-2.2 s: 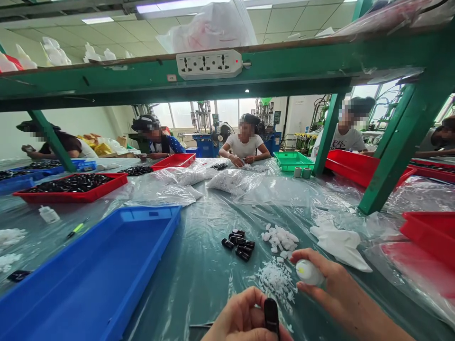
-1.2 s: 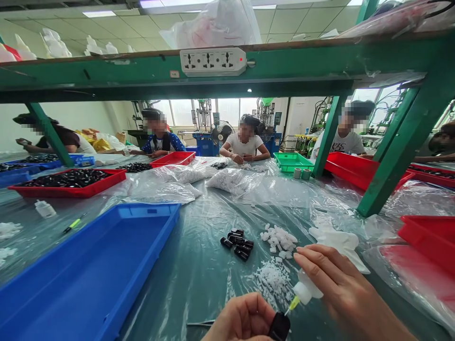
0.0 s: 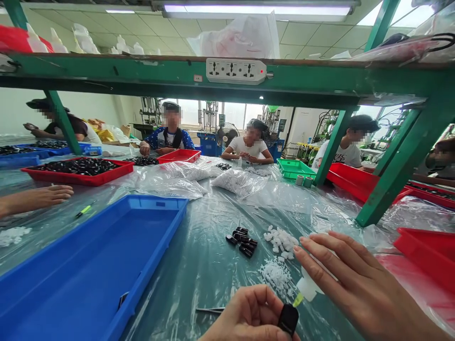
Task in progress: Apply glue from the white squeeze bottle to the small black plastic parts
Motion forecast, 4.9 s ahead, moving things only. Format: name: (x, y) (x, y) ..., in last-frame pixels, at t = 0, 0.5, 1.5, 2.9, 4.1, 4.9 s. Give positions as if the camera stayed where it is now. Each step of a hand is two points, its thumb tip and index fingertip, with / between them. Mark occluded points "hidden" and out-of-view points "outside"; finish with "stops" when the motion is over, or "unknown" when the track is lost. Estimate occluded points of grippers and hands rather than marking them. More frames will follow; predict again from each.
white squeeze bottle with yellow nozzle: (311, 282) (313, 283) (318, 289) (320, 289) hidden (323, 292)
small black plastic part: (288, 319) (287, 320) (292, 333) (295, 338) hidden hidden
left hand: outside/(283, 318) (290, 340)/(280, 316) outside/(287, 327) outside/(289, 330) unknown

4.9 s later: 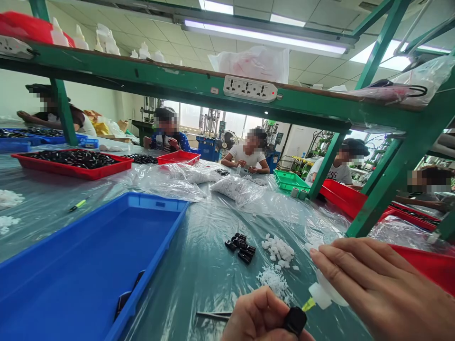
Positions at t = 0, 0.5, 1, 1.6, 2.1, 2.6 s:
white squeeze bottle with yellow nozzle: (329, 288) (328, 287) (326, 293) (318, 296) stops
small black plastic part: hidden (294, 321) (291, 318) (275, 293) stops
right hand: (342, 283)/(309, 256) (342, 267)/(308, 260) (350, 290)/(311, 281) (309, 304)/(302, 289) (337, 314)/(339, 294) (292, 323)/(278, 330)

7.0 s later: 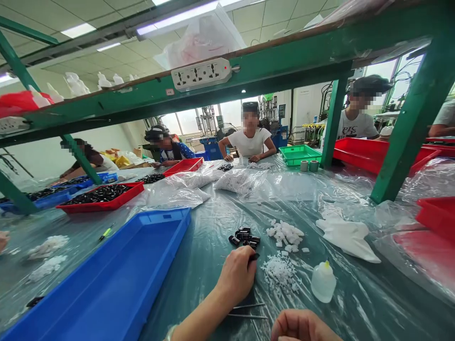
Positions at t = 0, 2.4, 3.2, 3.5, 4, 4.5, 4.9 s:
white squeeze bottle with yellow nozzle: (323, 282) (323, 282) (320, 266) (321, 261) (321, 261) (314, 263) (311, 266)
small black plastic part: (254, 257) (276, 281) (282, 290) (282, 292) (283, 294) (286, 297) (286, 304)
left hand: (253, 261)/(259, 258) (281, 288)/(281, 292) (285, 303)/(288, 300) (284, 302)/(287, 300) (285, 306)/(289, 303) (289, 310)/(292, 308) (288, 321)/(294, 315)

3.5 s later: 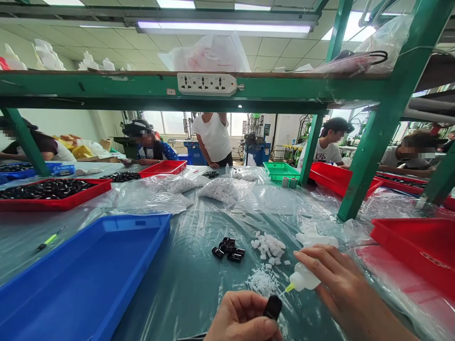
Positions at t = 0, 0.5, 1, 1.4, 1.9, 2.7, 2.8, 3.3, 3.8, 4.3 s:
small black plastic part: (272, 308) (274, 310) (276, 313) (278, 321) (278, 321) (279, 323) (279, 323) (281, 327) (287, 340) outside
left hand: (276, 319)/(276, 317) (278, 322)/(278, 320) (282, 327)/(282, 326) (282, 338)/(285, 333) (282, 338)/(284, 333) (283, 340)/(284, 334) outside/(285, 335) outside/(286, 337) outside outside
right hand: (325, 276)/(295, 257) (325, 270)/(296, 257) (319, 271)/(295, 258) (321, 276)/(294, 263) (317, 280)/(293, 261) (323, 286)/(295, 264) (323, 284)/(295, 264) (322, 282)/(294, 265) (320, 279)/(291, 271) (317, 279)/(289, 273)

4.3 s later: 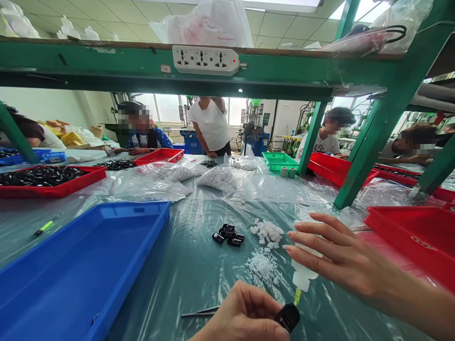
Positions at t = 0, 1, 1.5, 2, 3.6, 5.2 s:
small black plastic part: (287, 317) (282, 307) (278, 299) (279, 300) (272, 307) (281, 301)
left hand: (290, 340)/(290, 328) (285, 325)/(286, 317) (280, 314)/(283, 311) (281, 316)/(282, 312) (272, 328)/(293, 318) (279, 318)/(288, 295)
right hand: (316, 259)/(289, 254) (324, 258)/(296, 252) (327, 258)/(300, 251) (324, 257)/(299, 250) (287, 301)/(275, 284) (290, 305)/(286, 305)

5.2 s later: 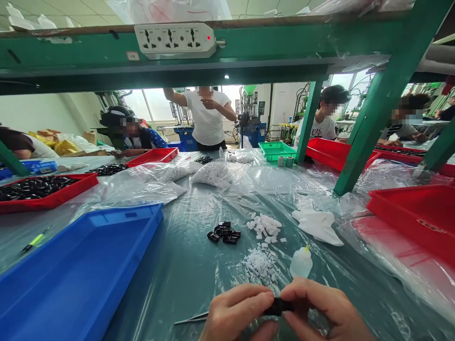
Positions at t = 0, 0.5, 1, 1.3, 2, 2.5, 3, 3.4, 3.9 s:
white squeeze bottle with yellow nozzle: (301, 263) (301, 263) (300, 264) (299, 262) (299, 263) (298, 270) stops
small black plastic part: (276, 306) (268, 295) (265, 292) (267, 298) (270, 305) (274, 317) (278, 325) stops
left hand: (274, 325)/(282, 300) (275, 311)/(271, 306) (277, 313)/(271, 301) (280, 320)/(274, 308) (283, 328)/(274, 312) outside/(278, 322) outside/(283, 335) stops
right hand: (286, 309)/(282, 309) (313, 267)/(323, 243) (293, 270)/(283, 250) (316, 257)/(287, 243) (312, 253)/(290, 242) (315, 269)/(284, 256) (312, 270)/(284, 261) (311, 272)/(283, 261) (308, 271)/(283, 262)

